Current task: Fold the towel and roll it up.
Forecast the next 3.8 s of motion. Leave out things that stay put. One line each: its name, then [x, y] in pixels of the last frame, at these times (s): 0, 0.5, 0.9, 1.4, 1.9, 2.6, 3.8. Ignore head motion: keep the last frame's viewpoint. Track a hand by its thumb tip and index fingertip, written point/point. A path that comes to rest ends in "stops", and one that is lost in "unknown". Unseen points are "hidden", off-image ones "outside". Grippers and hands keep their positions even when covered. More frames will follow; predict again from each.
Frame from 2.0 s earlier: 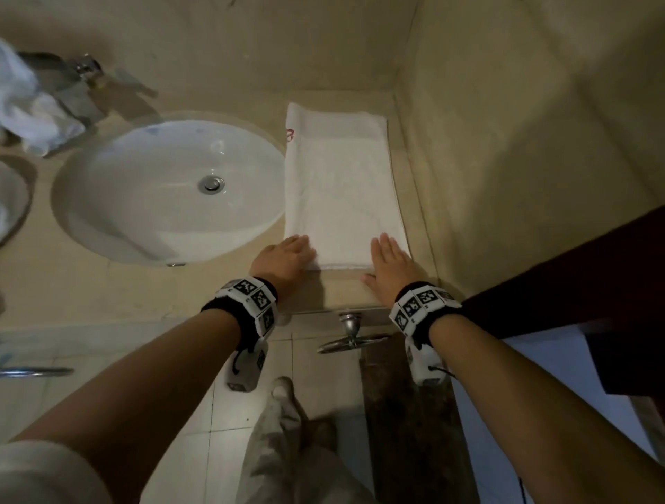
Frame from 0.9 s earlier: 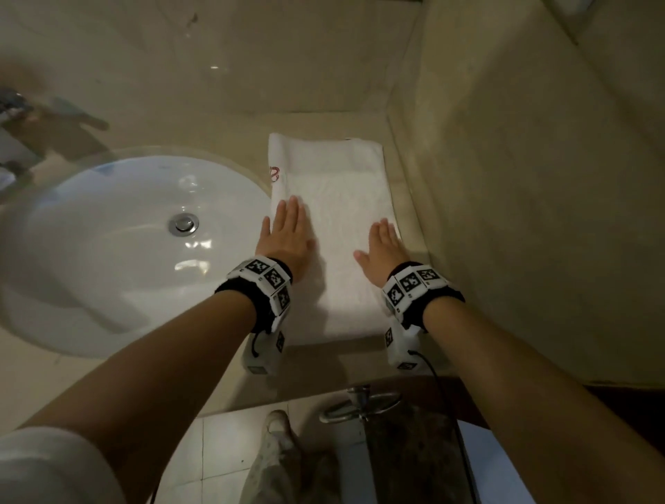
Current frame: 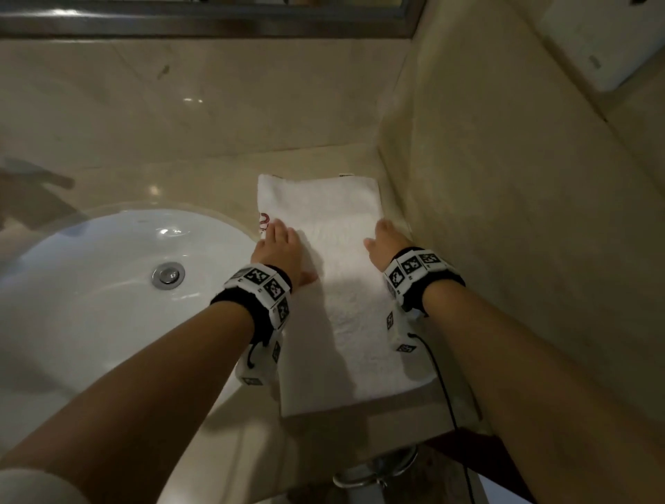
left hand: [315, 273]/[288, 225] [315, 276]/[291, 214] [316, 273]/[291, 214] [334, 352]/[324, 339] [329, 403]/[329, 369] [309, 364]/[308, 356] [317, 380]/[311, 360]
right hand: [368, 243]/[382, 227] [352, 221]/[367, 195] [350, 254]/[364, 222] [358, 356]/[372, 362] [376, 393]/[374, 366] [374, 375]/[372, 359] [384, 365]/[371, 352]

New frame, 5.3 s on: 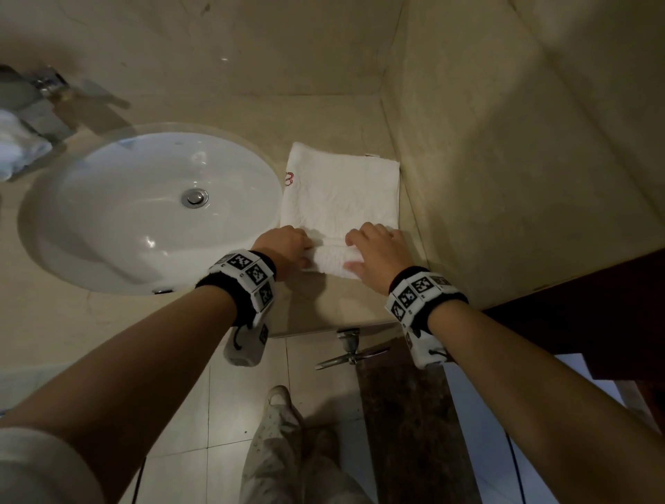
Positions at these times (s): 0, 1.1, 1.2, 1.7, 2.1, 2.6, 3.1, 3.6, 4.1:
white hand towel with red logo: [340, 214] [335, 219] [336, 218] [334, 218] [337, 224] [335, 237] [333, 235] [325, 229] [317, 213]
left hand: [311, 259]/[311, 248] [315, 271]/[315, 237] [310, 266]/[315, 236] [311, 253]/[309, 232] [318, 258]/[310, 225] [320, 251]/[317, 227] [320, 243]/[308, 223] [304, 243]/[305, 208] [304, 242]/[295, 191]
right hand: [344, 266]/[347, 242] [348, 247]/[352, 242] [349, 246]/[355, 245] [346, 263]/[344, 233] [340, 256]/[341, 239] [350, 234]/[357, 222] [341, 239]/[340, 218] [339, 214]/[345, 212] [331, 225]/[329, 188]

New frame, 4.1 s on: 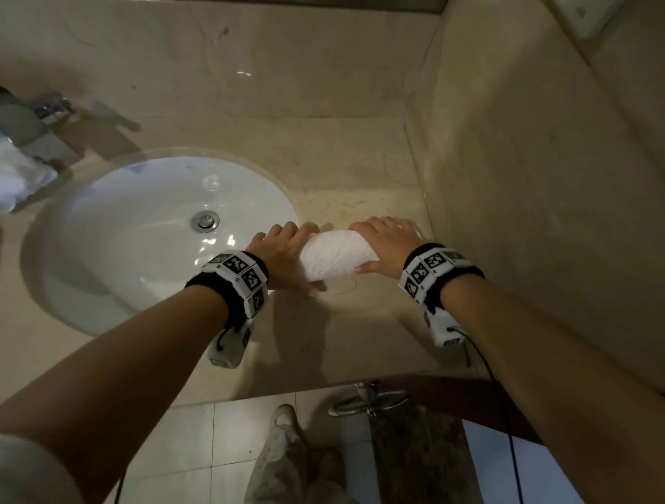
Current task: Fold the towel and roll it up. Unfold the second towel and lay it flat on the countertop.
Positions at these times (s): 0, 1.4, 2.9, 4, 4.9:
white hand towel with red logo: [338, 254] [370, 136] [393, 124] hidden hidden
white hand towel with red logo: hidden hidden hidden outside [5, 179]
left hand: [323, 288]/[314, 230] [354, 129]/[333, 132] [334, 99]/[336, 106] outside outside
right hand: [352, 268]/[350, 225] [382, 182]/[402, 134] [370, 153]/[390, 119] outside outside

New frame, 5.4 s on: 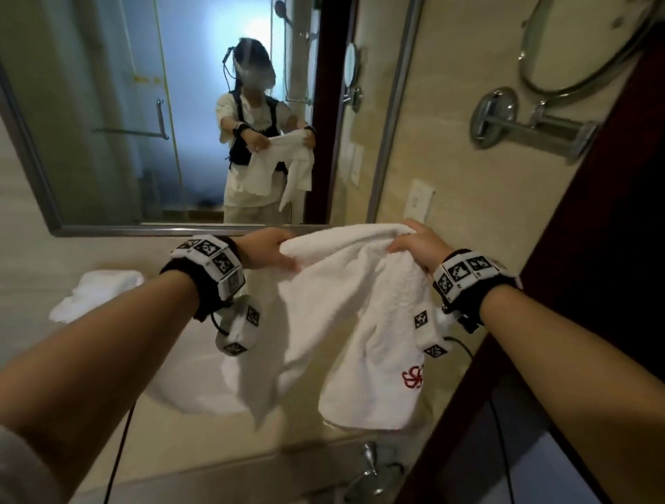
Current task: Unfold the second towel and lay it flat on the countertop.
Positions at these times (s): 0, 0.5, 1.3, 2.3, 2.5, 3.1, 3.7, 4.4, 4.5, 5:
white hand towel with red logo: [332, 307] [385, 340] [344, 348] [345, 351] [340, 329] [348, 326] [343, 321] [331, 358] [330, 365] [329, 391]
left hand: [305, 274]/[301, 253] [361, 252]/[358, 246] [333, 231]/[331, 232] [298, 247]/[301, 262] [323, 250]/[306, 255] [241, 219]/[235, 232] [263, 154]/[254, 168] [272, 273]/[261, 276] [276, 281]/[267, 288] [275, 305]/[270, 313]
right hand: [390, 248]/[387, 233] [390, 302]/[391, 273] [359, 256]/[356, 242] [376, 229]/[382, 218] [438, 193]/[443, 191] [491, 199]/[494, 204] [542, 183]/[526, 192] [410, 279]/[410, 276] [403, 284]/[407, 290] [381, 308]/[383, 318]

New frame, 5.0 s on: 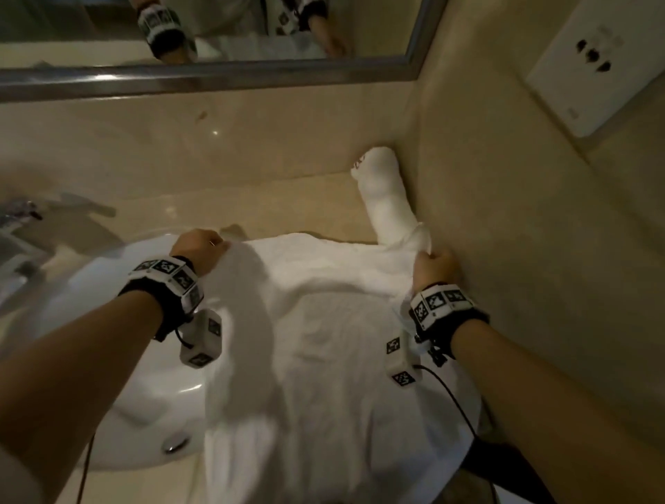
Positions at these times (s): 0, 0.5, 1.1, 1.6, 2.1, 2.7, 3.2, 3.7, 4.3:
white hand towel with red logo: [386, 197] [376, 183] [310, 183] stops
white hand towel with red logo: [332, 369] [347, 363] [346, 342] [348, 344] [343, 345] [333, 346] [329, 379] [339, 386] [333, 374]
left hand: [229, 242]/[224, 256] [302, 271]/[298, 258] [294, 261]/[294, 252] [292, 254]/[293, 244] [258, 266]/[261, 246] [224, 239]/[211, 234] [211, 322]/[190, 318] outside/[189, 486] [217, 500]/[206, 488]
right hand: [424, 246]/[423, 256] [372, 216]/[401, 199] [318, 197]/[312, 169] [332, 193]/[325, 166] [348, 246]/[363, 219] [350, 234]/[368, 204] [396, 311]/[409, 286] [452, 465]/[454, 447] [446, 474]/[457, 490]

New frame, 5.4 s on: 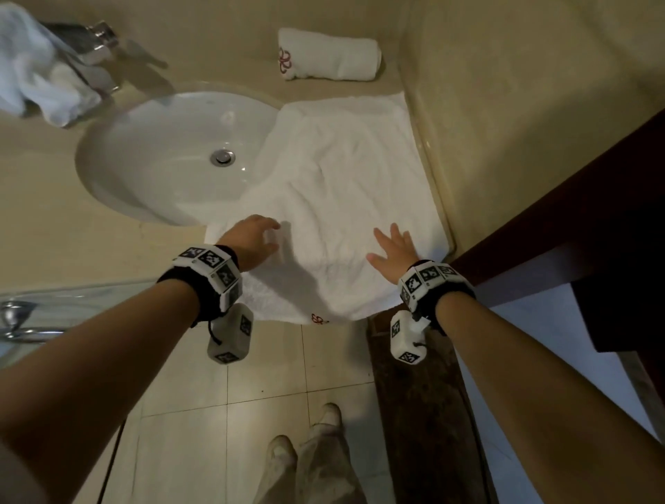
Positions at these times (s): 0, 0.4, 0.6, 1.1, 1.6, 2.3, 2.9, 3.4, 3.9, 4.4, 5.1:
white hand towel with red logo: [338, 213] [338, 213] [338, 213] [338, 213] [338, 213] [338, 213] [334, 190] [336, 204] [334, 204] [334, 204] [328, 211]
left hand: [275, 243]/[276, 224] [297, 226]/[297, 213] [291, 191]/[287, 180] [311, 125]/[319, 119] [310, 104]/[324, 95] [270, 128]/[262, 115] [253, 62]/[255, 69] [249, 82]/[243, 75] [235, 124]/[225, 122] [221, 265]/[220, 275] [260, 305]/[244, 291]
right hand: [368, 253]/[376, 229] [387, 222]/[400, 219] [385, 190]/[394, 177] [352, 137]/[358, 115] [356, 122]/[362, 100] [357, 121]/[364, 100] [355, 118]/[364, 97] [356, 114]/[364, 92] [378, 132]/[386, 136] [415, 267]/[418, 282] [395, 294]/[399, 294]

